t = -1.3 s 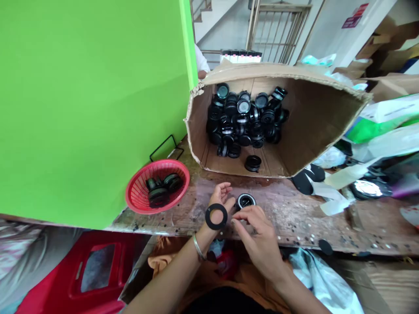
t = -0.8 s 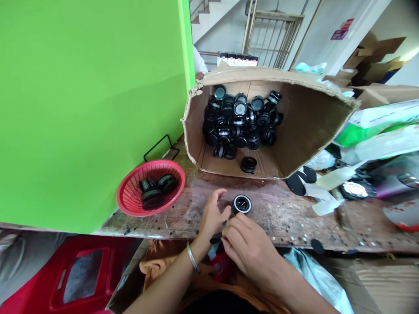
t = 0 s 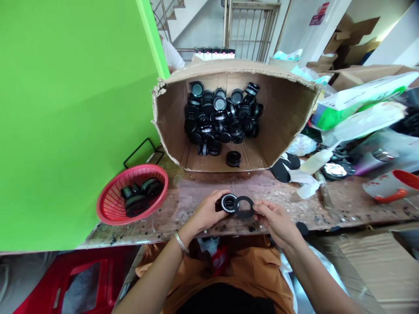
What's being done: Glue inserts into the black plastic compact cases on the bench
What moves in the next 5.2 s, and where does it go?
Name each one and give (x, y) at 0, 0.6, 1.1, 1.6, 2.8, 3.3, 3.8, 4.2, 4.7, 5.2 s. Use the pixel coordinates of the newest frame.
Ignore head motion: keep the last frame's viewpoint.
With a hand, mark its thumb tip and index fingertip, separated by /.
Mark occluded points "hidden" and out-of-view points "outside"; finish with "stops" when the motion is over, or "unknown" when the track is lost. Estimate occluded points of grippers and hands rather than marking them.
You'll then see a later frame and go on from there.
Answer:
flat black ring insert: (244, 207) (231, 204) (230, 204) (230, 205) (152, 178) hidden hidden hidden hidden hidden
black compact case with pale rim: (228, 203) (231, 206) (231, 207) (231, 206) (157, 179) (137, 180) stops
round black compact case: (233, 159) (233, 159) (233, 159) (233, 159) (233, 159) (233, 159) (219, 191) (230, 208) stops
round black compact case: hidden hidden hidden hidden hidden hidden hidden (213, 147) (239, 189) (241, 190)
round black compact case: hidden hidden hidden hidden hidden hidden hidden (201, 146) (207, 162) (210, 192)
left hand: (230, 213)/(234, 194) (223, 201)/(222, 207) (222, 204)/(221, 207) (223, 203)/(220, 203) (148, 179)/(147, 175) (216, 203)/(220, 203) (222, 201)/(221, 178) (212, 160)/(204, 147) (209, 166)/(206, 154) (214, 204)/(209, 182)
right hand: (252, 205)/(254, 209) (238, 200)/(240, 201) (236, 201)/(238, 201) (237, 201)/(239, 203) (249, 198)/(254, 206) (236, 170)/(236, 164) (222, 178)/(221, 173) (215, 153)/(213, 146) (240, 179)/(239, 175) (233, 132)/(228, 128)

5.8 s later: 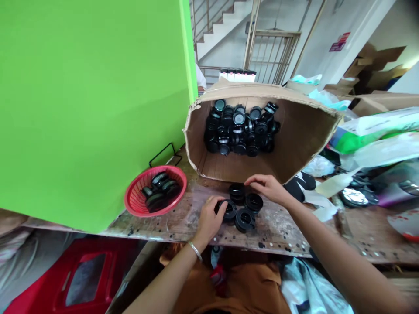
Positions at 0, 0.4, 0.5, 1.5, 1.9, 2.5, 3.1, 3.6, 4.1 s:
round black compact case: hidden hidden hidden (252, 155) (276, 218) (267, 227) stops
round black compact case: hidden hidden hidden hidden hidden (243, 150) (272, 205) (269, 206) (267, 207)
right hand: (249, 185)/(244, 186) (245, 198)/(242, 192) (247, 197)/(243, 194) (257, 160)/(257, 155) (276, 213)/(281, 213) (245, 156)/(246, 146) (272, 198)/(271, 203) (222, 149)/(220, 140) unknown

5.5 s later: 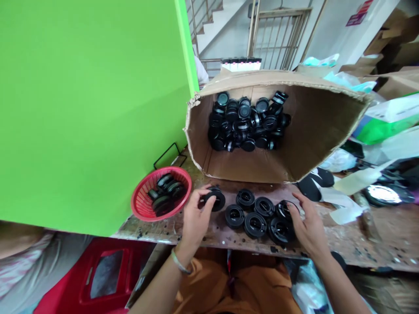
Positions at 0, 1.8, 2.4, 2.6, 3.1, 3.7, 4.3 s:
round black compact case: (215, 199) (148, 204) stops
round black compact case: hidden (243, 142) (225, 192) (224, 191) (215, 188) (163, 184) (169, 184)
round black compact case: hidden hidden hidden hidden hidden (239, 138) (223, 192)
left hand: (210, 195)/(208, 192) (215, 201)/(219, 198) (214, 199)/(213, 193) (211, 195)/(212, 190) (214, 191)/(214, 188) (178, 192)/(181, 183) (208, 187)/(209, 180)
right hand: (290, 204)/(290, 193) (243, 148)/(242, 138) (230, 193)/(225, 189) (237, 186)/(230, 182) (220, 186)/(212, 182) (235, 142)/(241, 135) (225, 188)/(230, 188)

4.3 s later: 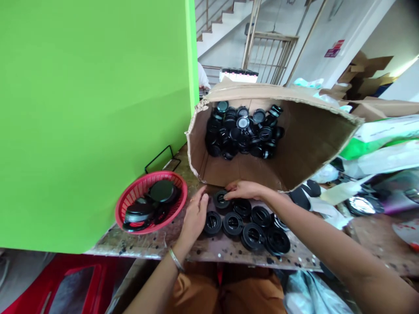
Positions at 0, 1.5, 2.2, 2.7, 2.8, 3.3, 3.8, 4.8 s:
small white glue bottle: (340, 222) (346, 222) (320, 237) (304, 231) (303, 231) (306, 225) (306, 224) (330, 230)
left hand: (206, 195)/(207, 187) (240, 246)/(240, 234) (278, 265)/(281, 246) (277, 264)/(279, 245) (277, 264)/(279, 245) stops
right hand: (223, 196)/(228, 196) (329, 223)/(335, 222) (312, 227)/(311, 236) (295, 220)/(297, 227) (294, 219)/(298, 226) (290, 214)/(300, 225) (289, 213)/(294, 221) (307, 221)/(318, 233)

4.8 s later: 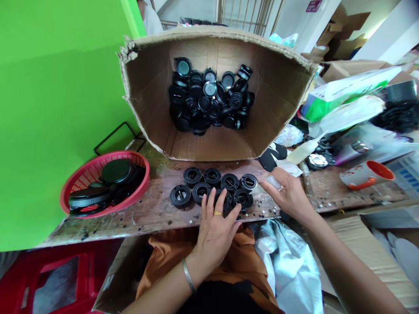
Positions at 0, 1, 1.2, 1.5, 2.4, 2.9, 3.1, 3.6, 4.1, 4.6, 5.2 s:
small white glue bottle: (272, 182) (271, 194) (273, 189) (260, 183) (272, 195) (249, 188) (245, 186) (236, 185) (225, 194) (243, 200) (239, 202)
left hand: (237, 219)/(241, 205) (224, 216)/(228, 202) (228, 218)/(232, 202) (228, 217)/(233, 201) (212, 220)/(213, 209) (210, 219)/(210, 205) (211, 215)/(208, 200) (207, 216)/(204, 200) (206, 217)/(203, 201) (206, 216)/(205, 200) (198, 215)/(197, 201)
right hand: (262, 180)/(271, 189) (259, 193)/(265, 198) (262, 187)/(272, 195) (253, 179)/(264, 187) (261, 194)/(261, 193) (245, 182)/(256, 192) (240, 182)/(249, 190) (231, 180)/(236, 185) (218, 191)/(230, 200) (236, 196)/(248, 204) (235, 195)/(248, 206)

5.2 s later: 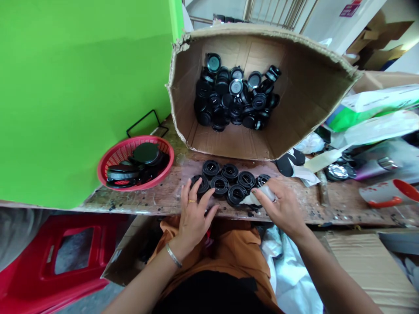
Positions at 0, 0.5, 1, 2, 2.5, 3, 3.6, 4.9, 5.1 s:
small white glue bottle: (259, 196) (246, 185) (258, 175) (223, 174) (237, 184) (244, 179) (215, 168) (204, 168) (223, 161)
left hand: (214, 204)/(215, 191) (213, 205)/(214, 191) (212, 205)/(211, 190) (207, 197)/(197, 177) (210, 196)/(197, 175) (201, 196)/(187, 172) stops
right hand: (255, 190)/(268, 201) (241, 179)/(252, 189) (255, 168)/(263, 179) (220, 169)/(231, 178) (231, 179)/(244, 189) (240, 171)/(250, 182) (211, 161)/(222, 172) (200, 160)/(212, 169) (222, 150)/(226, 160)

